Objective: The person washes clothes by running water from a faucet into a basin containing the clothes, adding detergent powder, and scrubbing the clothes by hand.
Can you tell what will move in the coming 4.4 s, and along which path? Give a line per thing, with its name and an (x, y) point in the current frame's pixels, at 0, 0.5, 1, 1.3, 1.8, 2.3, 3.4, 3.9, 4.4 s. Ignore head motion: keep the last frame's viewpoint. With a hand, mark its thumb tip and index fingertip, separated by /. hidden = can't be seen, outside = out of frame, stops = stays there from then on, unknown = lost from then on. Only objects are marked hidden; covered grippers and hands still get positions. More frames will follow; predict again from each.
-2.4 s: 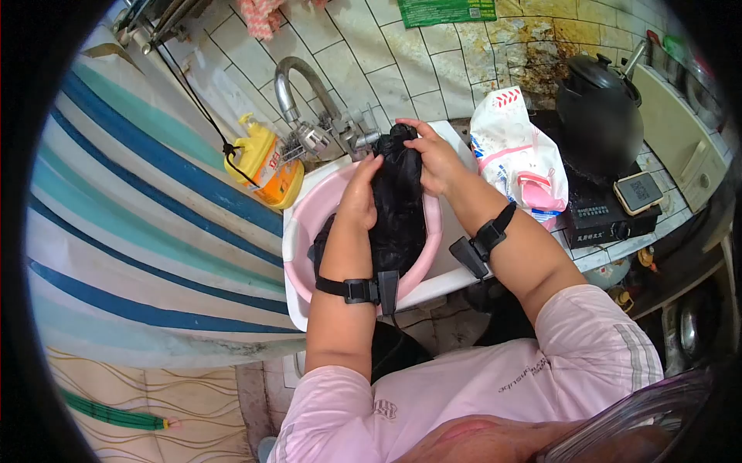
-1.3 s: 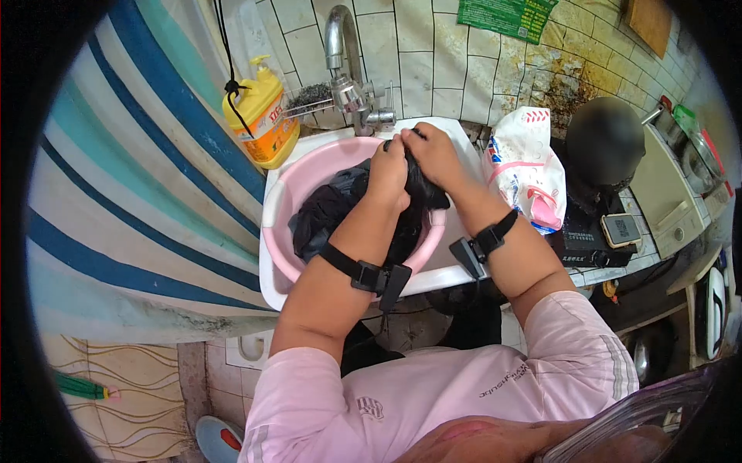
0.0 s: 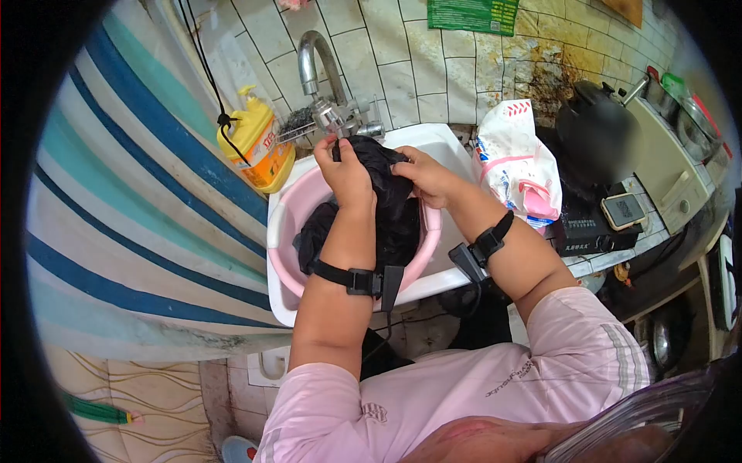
wet black clothes: (377, 206) (362, 211) (353, 221) (352, 224) (388, 213) (381, 216) (370, 235) (375, 213) (355, 223)
left hand: (342, 137)/(335, 134) (381, 137)/(394, 142) (390, 147)/(402, 149) (382, 150)/(397, 149) (369, 144)/(377, 152) (385, 233)/(367, 197) (403, 145)/(401, 139) (390, 145)/(399, 152) (382, 151)/(395, 152)
right hand: (389, 163)/(383, 156) (398, 145)/(402, 130) (394, 140)/(401, 148) (377, 161)/(387, 159) (419, 125)/(414, 134) (422, 122)/(421, 127) (410, 235)/(397, 230) (413, 130)/(407, 128) (386, 146)/(397, 151)

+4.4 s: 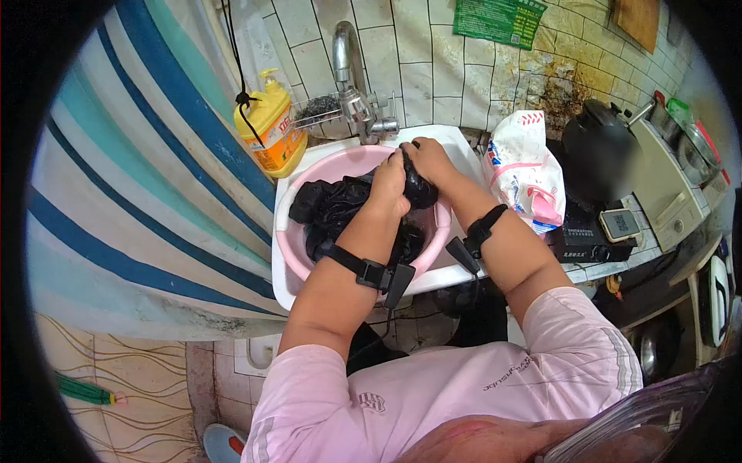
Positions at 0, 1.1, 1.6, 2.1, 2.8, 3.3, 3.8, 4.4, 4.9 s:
wet black clothes: (365, 214) (367, 217) (378, 215) (366, 215) (369, 212) (378, 210) (372, 214) (390, 224) (390, 224)
chrome faucet handle: (388, 119) (388, 119) (388, 119) (388, 119) (388, 119) (388, 119) (388, 119) (407, 128) (385, 126)
left hand: (399, 146)/(411, 149) (388, 144)/(404, 145) (383, 136)/(395, 142) (403, 143)/(413, 153) (395, 140)/(406, 150) (405, 140)/(417, 150) (400, 148)/(414, 153) (373, 138)/(380, 144) (374, 145)/(380, 146)
right hand: (403, 142)/(412, 148) (391, 159)/(400, 156) (404, 154)/(407, 151) (414, 141)/(418, 150) (411, 146)/(415, 150) (419, 140)/(424, 149) (402, 156)/(410, 159) (413, 133)/(408, 119) (396, 129)/(396, 119)

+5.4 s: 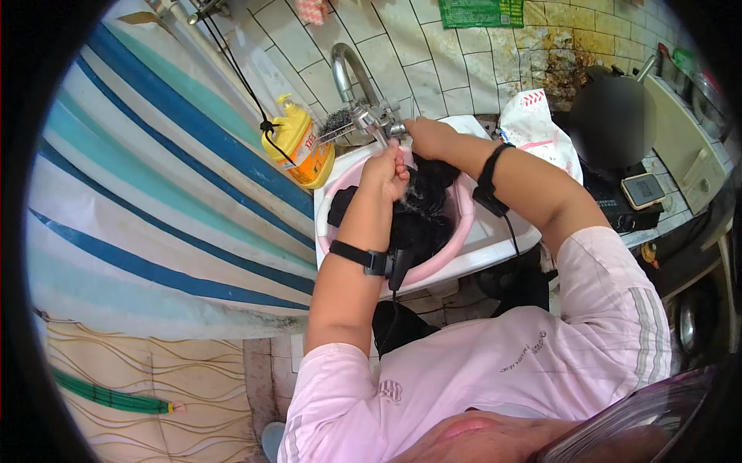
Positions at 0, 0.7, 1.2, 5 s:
right hand: (417, 138)/(412, 130) (428, 154)/(426, 150) (443, 164)/(442, 159) unknown

